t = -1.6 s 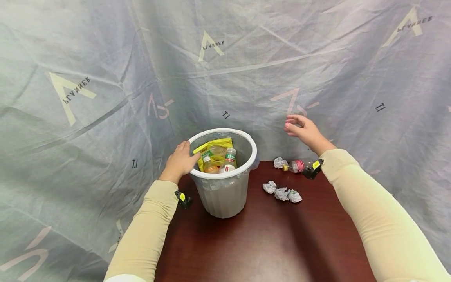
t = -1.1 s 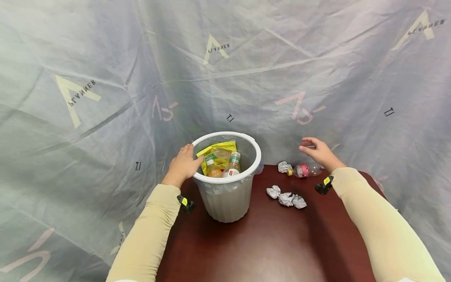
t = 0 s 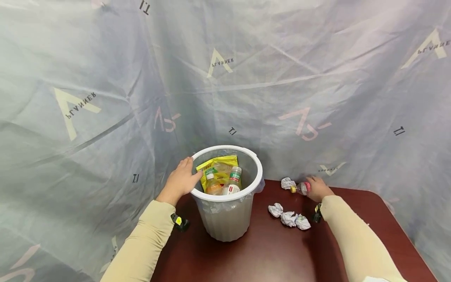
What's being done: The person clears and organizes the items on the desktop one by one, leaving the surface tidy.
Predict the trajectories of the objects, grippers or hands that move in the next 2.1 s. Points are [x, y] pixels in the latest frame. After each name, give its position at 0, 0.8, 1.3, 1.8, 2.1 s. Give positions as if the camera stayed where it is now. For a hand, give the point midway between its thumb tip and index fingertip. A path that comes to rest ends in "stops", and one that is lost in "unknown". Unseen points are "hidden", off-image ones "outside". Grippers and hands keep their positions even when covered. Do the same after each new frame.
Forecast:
clear plastic bottle with red label and yellow cap: [306, 188] [307, 194] [314, 199] [317, 179] [306, 161]
right hand: [308, 186] [311, 193] [317, 204] [316, 178] [306, 161]

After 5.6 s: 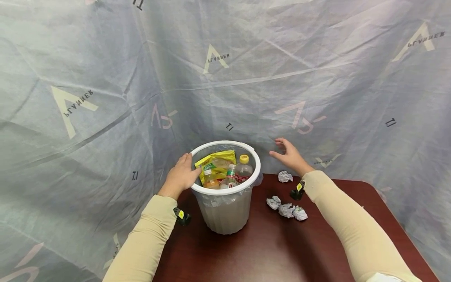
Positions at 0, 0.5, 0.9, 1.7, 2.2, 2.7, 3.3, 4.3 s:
crumpled white paper ball: [285, 177] [285, 177] [285, 177] [282, 179] [284, 181] [286, 186] [287, 176] [273, 156]
right hand: [274, 146] [284, 161] [286, 169] [282, 182] [285, 184] [288, 189] [290, 177] [278, 154]

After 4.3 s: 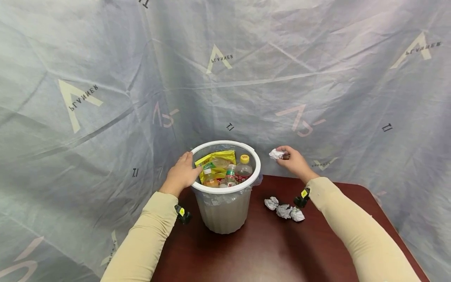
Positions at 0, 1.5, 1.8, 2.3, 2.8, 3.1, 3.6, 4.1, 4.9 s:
crumpled white paper ball: [277, 155] [246, 155] hidden hidden hidden hidden hidden hidden hidden
crumpled white paper ball with green marks: [297, 215] [297, 215] [297, 215] [297, 215] [297, 215] [297, 215] [297, 215] [298, 214] [298, 200]
right hand: [278, 156] [246, 158] [246, 158] [269, 155] [293, 176] [299, 191] [300, 210] [298, 215] [300, 200]

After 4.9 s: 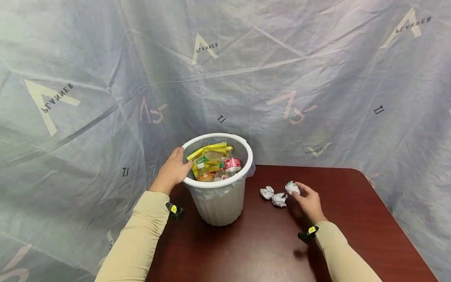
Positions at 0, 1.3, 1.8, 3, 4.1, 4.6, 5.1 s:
crumpled white paper ball with green marks: [292, 188] [267, 156] [253, 154] [228, 166] hidden hidden hidden
right hand: [295, 188] [271, 155] [258, 152] [234, 161] [279, 177] [279, 191] [279, 195]

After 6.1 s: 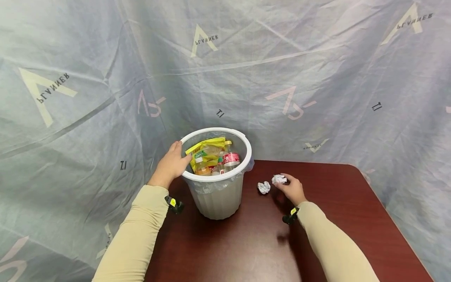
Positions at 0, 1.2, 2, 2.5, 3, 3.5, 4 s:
crumpled white paper ball: [279, 180] [271, 148] [252, 136] [237, 143] [229, 168] hidden hidden
right hand: [279, 179] [270, 147] [251, 135] [235, 141] [234, 140] [256, 132] [265, 157]

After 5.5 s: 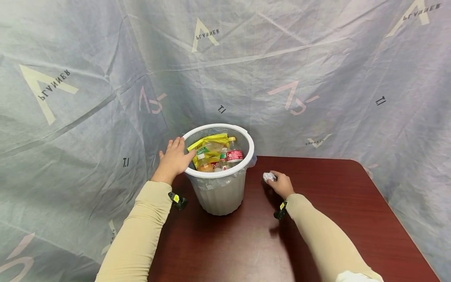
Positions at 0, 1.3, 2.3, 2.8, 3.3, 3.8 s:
crumpled white paper ball: [269, 177] [278, 136] [252, 141] [246, 168] hidden hidden
right hand: [270, 176] [278, 134] [252, 140] [251, 140] [258, 133] [257, 140]

